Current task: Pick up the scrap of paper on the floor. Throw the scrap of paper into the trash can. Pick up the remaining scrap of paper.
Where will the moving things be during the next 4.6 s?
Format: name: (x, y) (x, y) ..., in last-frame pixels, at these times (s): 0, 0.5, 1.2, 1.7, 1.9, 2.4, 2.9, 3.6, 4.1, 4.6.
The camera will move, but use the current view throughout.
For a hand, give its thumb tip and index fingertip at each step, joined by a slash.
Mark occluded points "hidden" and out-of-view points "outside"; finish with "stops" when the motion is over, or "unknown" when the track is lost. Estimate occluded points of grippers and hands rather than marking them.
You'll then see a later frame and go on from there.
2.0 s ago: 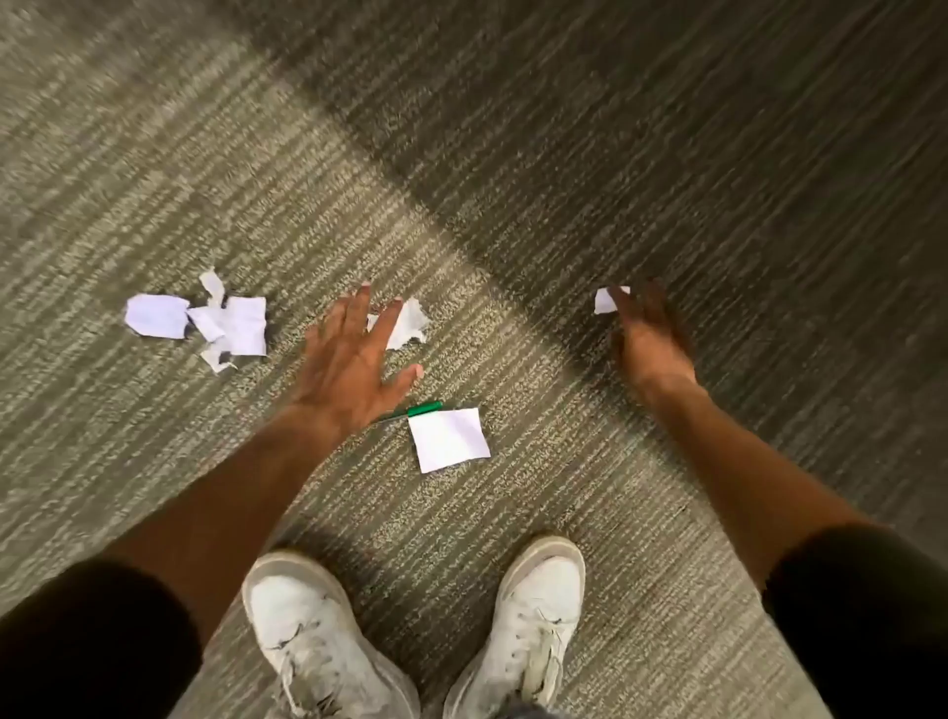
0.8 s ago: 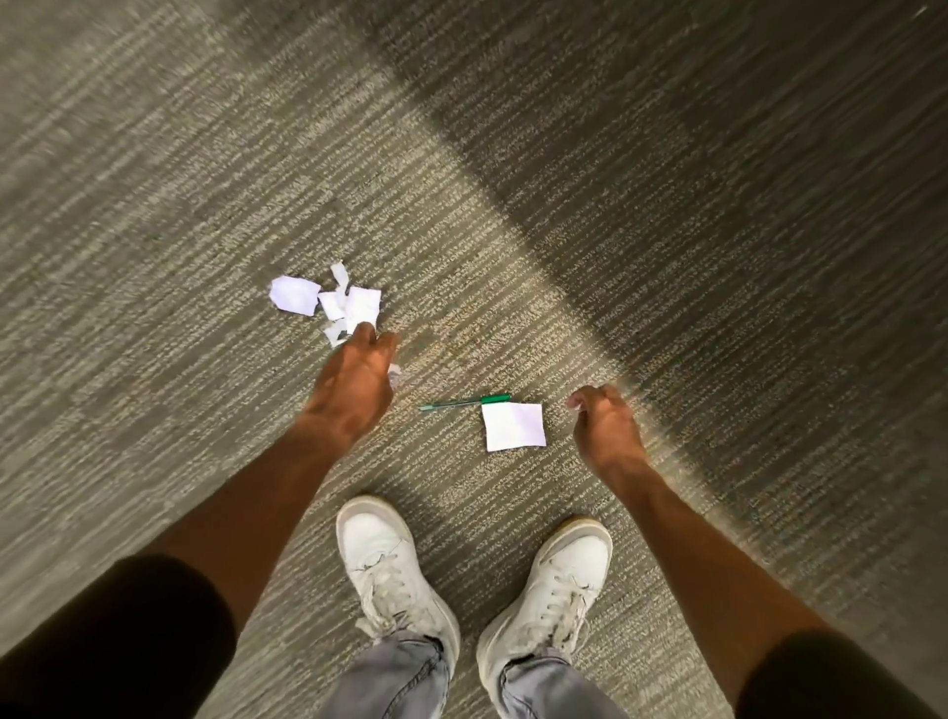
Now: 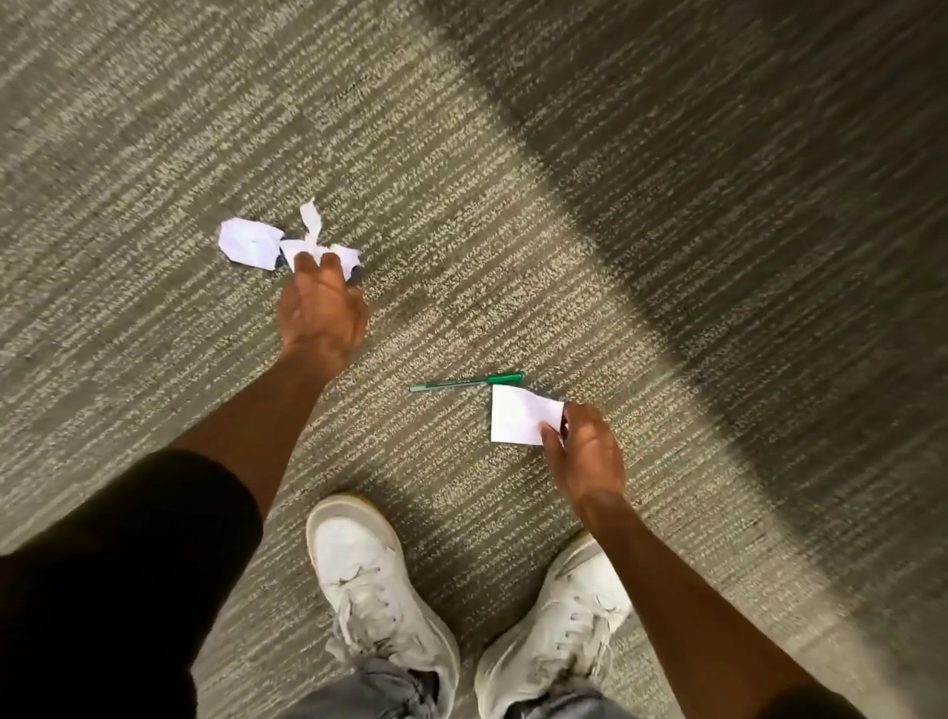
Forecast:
large square white paper: (526, 417) (555, 438) hidden hidden hidden hidden hidden hidden hidden hidden
rectangular white paper scrap: (344, 262) (346, 315) hidden hidden hidden hidden hidden hidden hidden hidden
left hand: (346, 289)/(329, 282) (353, 340)/(340, 338) unknown
right hand: (548, 415)/(562, 408) (599, 449)/(608, 416) unknown

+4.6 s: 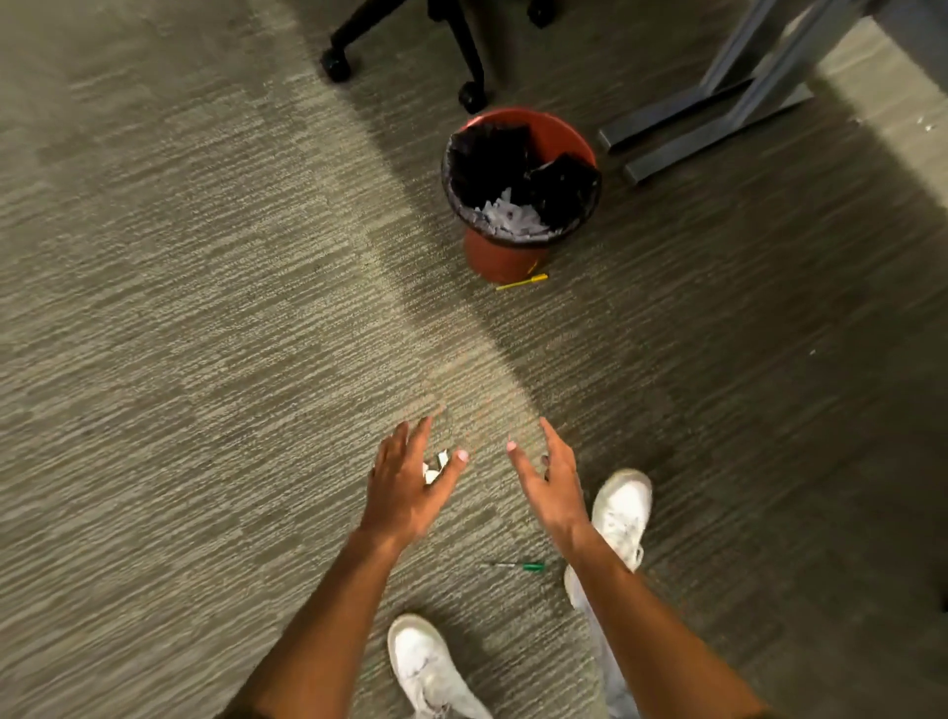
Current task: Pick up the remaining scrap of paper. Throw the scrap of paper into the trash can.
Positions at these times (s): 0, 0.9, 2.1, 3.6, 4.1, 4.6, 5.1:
rounded pale lilac paper scrap: (409, 471) (409, 471) (454, 513) (513, 297) (515, 192) (491, 219) (491, 219)
ragged torn paper strip: (436, 470) (436, 470) (500, 504) (552, 254) (545, 154) hidden hidden
left hand: (463, 452)/(428, 413) (414, 511)/(404, 469) (464, 512)/(462, 518) (547, 251)/(545, 252) (541, 130)/(521, 135) (543, 200)/(515, 172) (554, 356)/(536, 311)
right hand: (506, 444)/(539, 413) (447, 514)/(445, 464) (500, 518)/(503, 504) (535, 264)/(529, 256) (533, 154)/(540, 143) (550, 223)/(580, 205) (586, 362)/(621, 354)

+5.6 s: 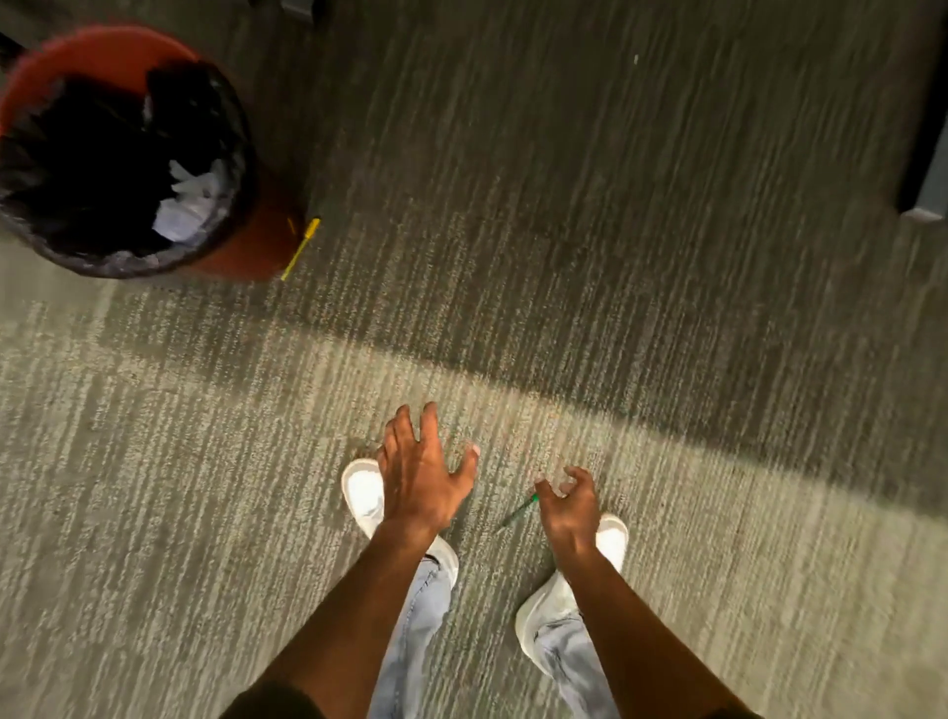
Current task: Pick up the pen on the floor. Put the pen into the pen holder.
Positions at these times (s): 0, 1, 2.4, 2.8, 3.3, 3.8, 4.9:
green pen: (520, 510) (523, 462) (430, 253) (432, 253) (458, 263) (482, 238) hidden
yellow pen: (301, 248) (301, 248) (301, 248) (330, 263) (369, 284) (436, 254) hidden
left hand: (473, 444)/(429, 397) (470, 443)/(440, 399) (342, 257)/(318, 229) (330, 259)/(320, 226) (366, 281)/(361, 276) (444, 240)/(440, 231) unknown
right hand: (538, 480)/(562, 471) (520, 459)/(525, 457) (431, 258)/(436, 253) (433, 257)/(437, 254) (455, 268)/(461, 266) (482, 241)/(484, 235) unknown

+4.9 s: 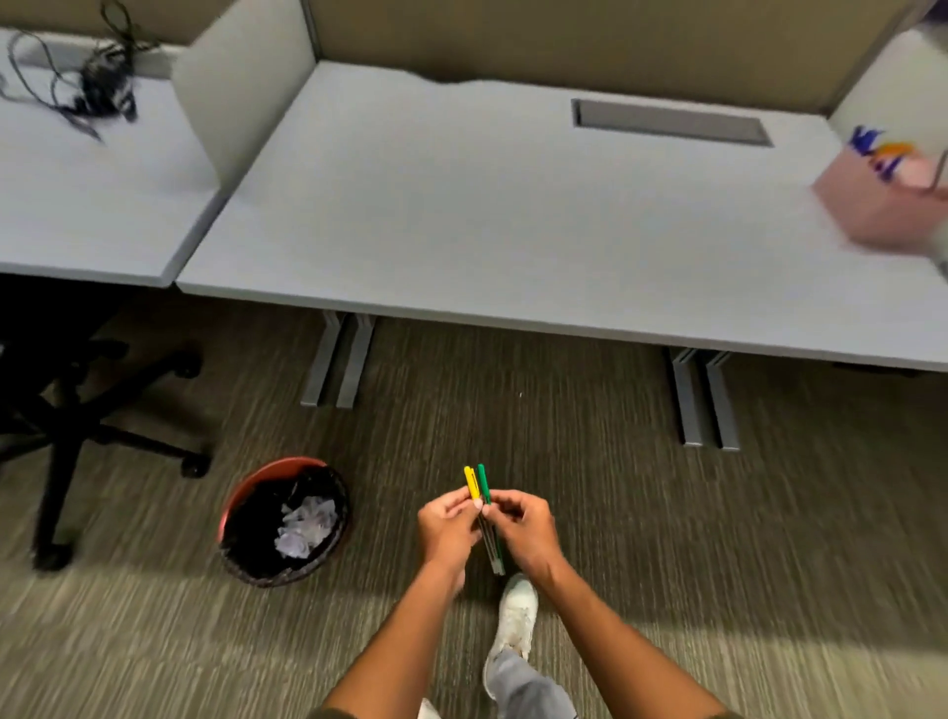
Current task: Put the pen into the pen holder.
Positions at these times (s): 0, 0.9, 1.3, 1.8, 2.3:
green pen: (490, 514) (687, 340) (792, 265) (929, 169) outside
yellow pen: (480, 514) (684, 336) (797, 255) (936, 156) outside
left hand: (480, 507)/(477, 493) (686, 325)/(686, 316) (808, 233)/(802, 240) (854, 178)/(848, 186) (906, 178)/(881, 174)
right hand: (484, 511)/(483, 498) (679, 337)/(675, 327) (785, 258)/(785, 255) (916, 165)/(932, 155) outside

